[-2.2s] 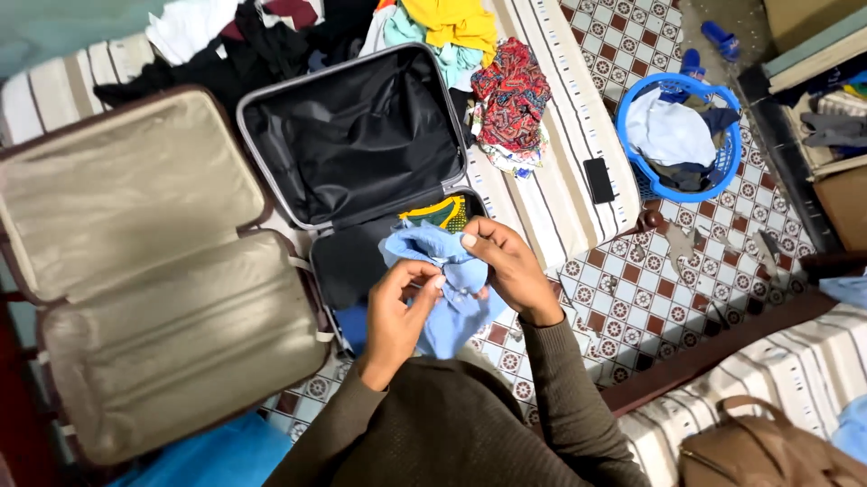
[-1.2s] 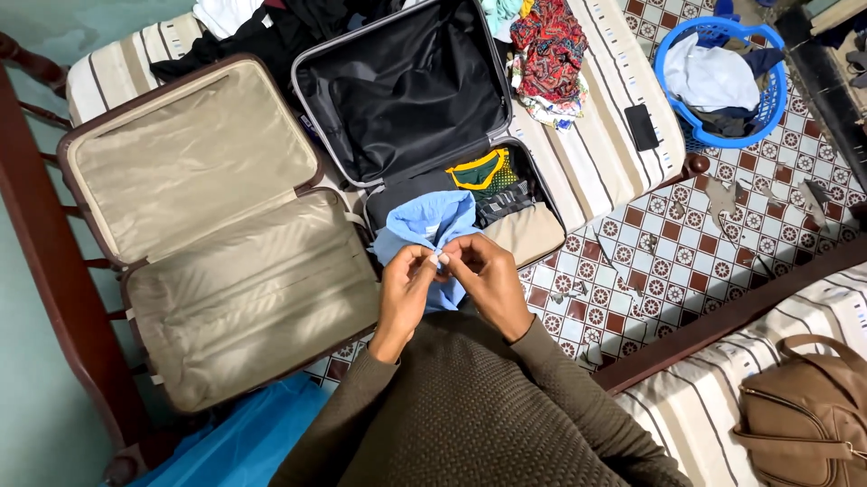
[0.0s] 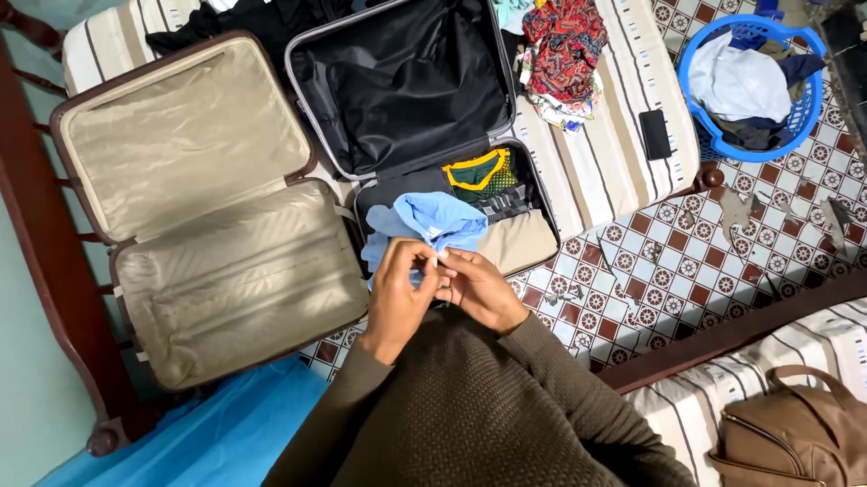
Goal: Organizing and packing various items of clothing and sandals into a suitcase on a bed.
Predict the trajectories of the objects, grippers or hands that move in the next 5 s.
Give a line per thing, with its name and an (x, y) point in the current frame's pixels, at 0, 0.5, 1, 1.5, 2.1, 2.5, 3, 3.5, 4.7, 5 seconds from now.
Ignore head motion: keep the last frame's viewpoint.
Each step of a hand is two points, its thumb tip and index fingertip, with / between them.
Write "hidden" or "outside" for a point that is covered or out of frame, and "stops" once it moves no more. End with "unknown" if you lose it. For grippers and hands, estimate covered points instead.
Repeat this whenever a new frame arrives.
light blue button-up shirt: (425, 227) (427, 225) (438, 215) (419, 230) (419, 217) (426, 218) (427, 232) (424, 223) (438, 225) (439, 223)
left hand: (433, 262)/(429, 252) (436, 254)/(427, 247) (425, 240)/(420, 235) (403, 234)/(404, 236) (441, 256)/(435, 216) (444, 257)/(443, 249) (434, 257)/(430, 244) (434, 260)/(425, 229) (443, 248)/(430, 245) (438, 249)/(431, 242)
right hand: (446, 251)/(440, 260) (442, 252)/(443, 260) (447, 259)/(432, 249) (442, 248)/(442, 241) (460, 244)/(451, 245) (463, 251)/(456, 250) (448, 273)/(453, 264) (447, 262)/(449, 252) (480, 247)/(485, 231) (449, 255)/(455, 244)

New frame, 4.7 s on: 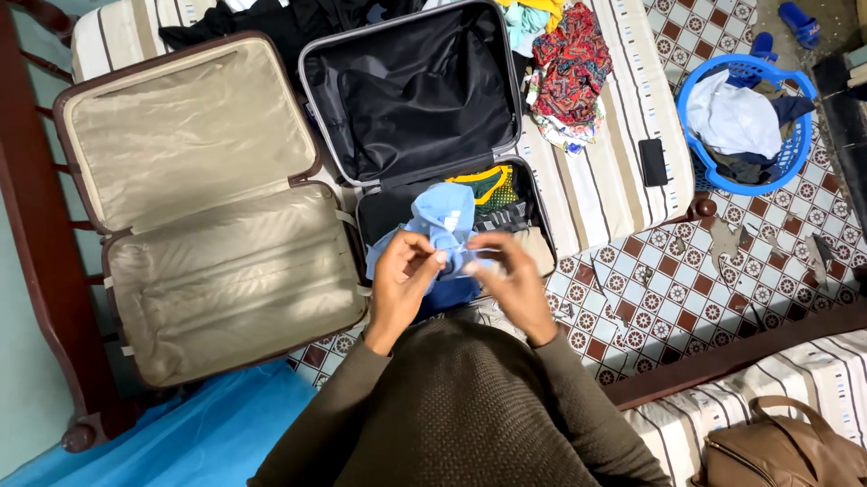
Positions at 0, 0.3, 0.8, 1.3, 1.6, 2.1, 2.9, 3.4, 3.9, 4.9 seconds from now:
light blue button-up shirt: (439, 233) (441, 231) (441, 237) (443, 238) (443, 239) (441, 268) (596, 102) (675, 15) (573, 212) (592, 141)
left hand: (443, 256)/(430, 252) (439, 257)/(432, 249) (436, 257)/(431, 247) (445, 257)/(433, 249) (445, 260)/(447, 261) (429, 248)/(425, 239) (503, 159)/(481, 124) (482, 234)/(472, 217) (524, 181)/(529, 192) (495, 206)/(487, 207)
right hand: (479, 257)/(485, 241) (448, 263)/(455, 253) (446, 262)/(448, 255) (457, 258)/(459, 253) (465, 252)/(465, 246) (441, 301)/(454, 276) (668, 59)/(662, 48) (714, 3)/outside (630, 158)/(620, 128) (632, 114)/(637, 108)

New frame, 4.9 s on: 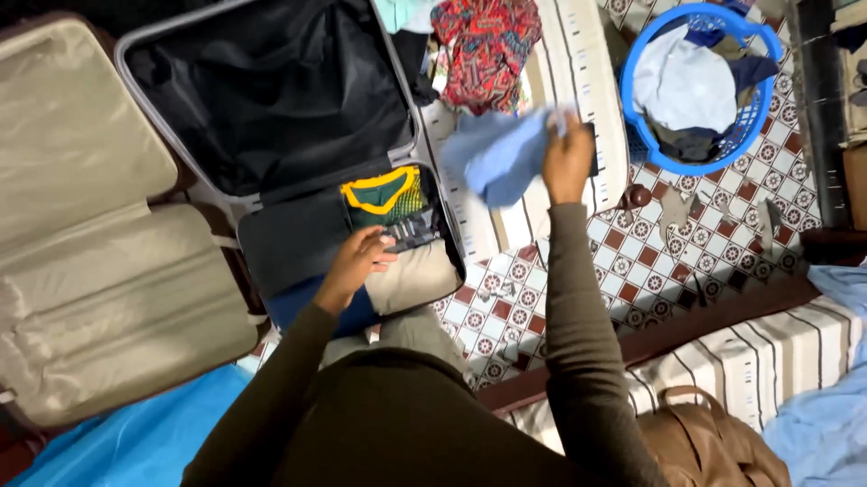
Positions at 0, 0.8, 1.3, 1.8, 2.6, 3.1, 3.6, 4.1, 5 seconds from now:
light blue button-up shirt: (508, 152) (459, 61) stops
beige trousers: (413, 277) (407, 264) (345, 253) (190, 319) (112, 398) outside (88, 444) (88, 452) (119, 418)
left hand: (382, 239)/(382, 229) (349, 292)/(337, 284) (335, 265)/(359, 275) (276, 250)/(305, 238) (169, 390)/(183, 327) (153, 370)/(165, 366) (150, 330)/(156, 318) (89, 330)/(131, 346) (131, 352)/(177, 345)
right hand: (556, 122)/(565, 112) (447, 253)/(457, 240) (388, 279)/(394, 261) (294, 337)/(312, 290) (303, 305)/(296, 299) (232, 376)/(237, 329) (270, 367)/(280, 361) (293, 337)/(300, 328) (266, 355)/(281, 317)

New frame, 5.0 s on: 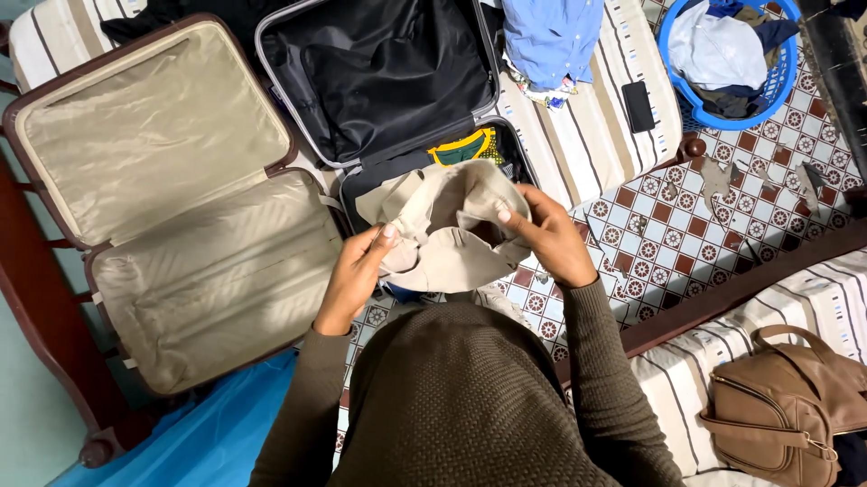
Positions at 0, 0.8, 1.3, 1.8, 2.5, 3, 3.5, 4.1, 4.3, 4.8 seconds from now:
beige trousers: (447, 227) (495, 239) (630, 171) outside outside stops
gray jeans: (379, 176) (379, 176) (379, 176) (379, 176) (379, 176) (379, 176) (412, 180) (399, 181) (410, 187) (447, 172)
left hand: (391, 229)/(413, 233) (423, 209)/(447, 218) (584, 185)/(595, 151) (513, 168)/(481, 140) (421, 268)/(401, 263) (410, 284)/(395, 279) (410, 272)/(399, 268) (366, 216)/(366, 212) (391, 200)/(393, 192) (341, 252)/(347, 242)
right hand: (502, 216)/(497, 197) (509, 272)/(505, 258) (600, 198)/(594, 178) outside (465, 248)/(466, 235) (453, 217)/(466, 208) (439, 191)/(446, 186) (412, 242)/(405, 237) (438, 238)/(431, 236) (435, 215)/(424, 210)

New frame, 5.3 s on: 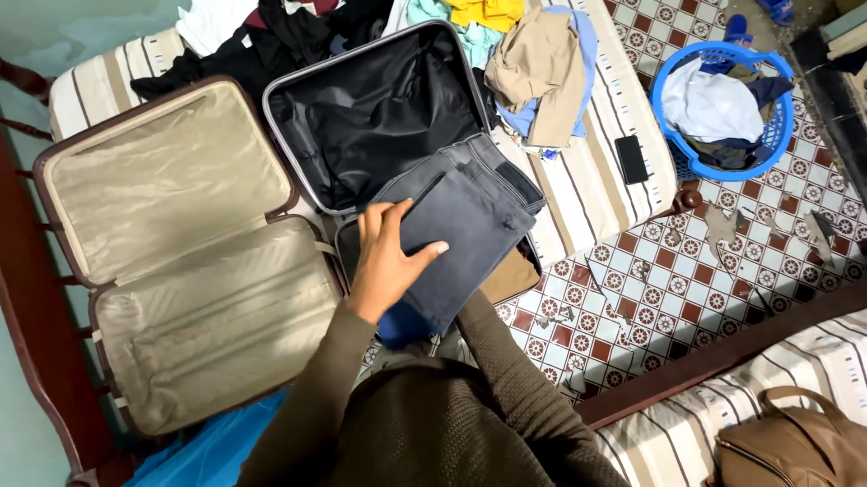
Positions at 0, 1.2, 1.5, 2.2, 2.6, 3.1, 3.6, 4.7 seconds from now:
gray jeans: (454, 230) (488, 212) (477, 207) (458, 196) (512, 166) (574, 203) outside (509, 72)
left hand: (437, 241)/(406, 200) (467, 311)/(440, 230) (461, 262)/(441, 221) (195, 94)/(257, 71) (498, 205)/(487, 142) (540, 203)/(537, 187) outside (374, 324)/(351, 320)
right hand: (459, 286)/(447, 274) (484, 222)/(461, 194) (436, 258)/(435, 260) (674, 155)/(640, 128) (501, 213)/(516, 187) (535, 263)/(618, 234) outside (407, 294)/(422, 279)

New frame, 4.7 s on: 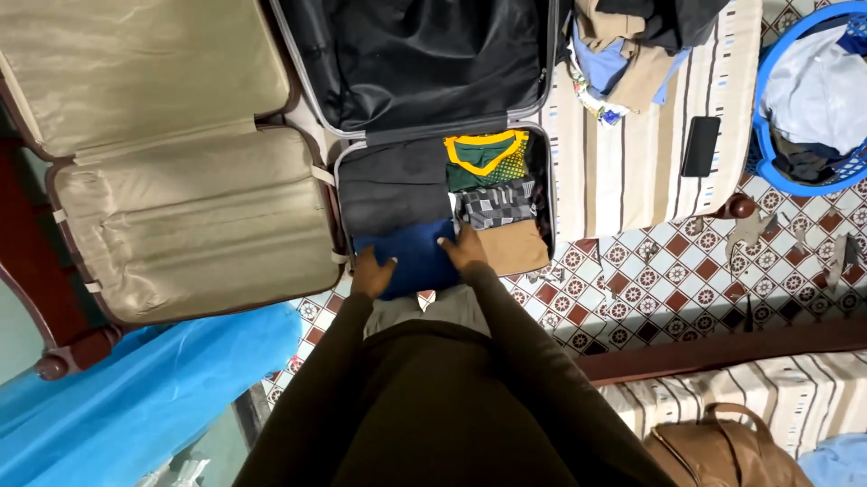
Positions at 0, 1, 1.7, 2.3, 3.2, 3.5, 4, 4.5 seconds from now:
black jeans: (393, 185) (424, 199) (412, 269) (475, 272) (489, 205) (464, 139) (349, 31) (504, 51)
left hand: (395, 261)/(370, 246) (403, 297)/(406, 293) (402, 254)/(415, 245) (426, 363)/(451, 335) (368, 283)/(396, 263) (406, 341)/(441, 320) unknown
right hand: (439, 241)/(458, 226) (477, 209)/(483, 201) (428, 366)/(416, 364) (549, 265)/(506, 241) (567, 342)/(634, 306) (499, 233)/(551, 188) (598, 248)/(622, 187) (602, 416)/(777, 267)

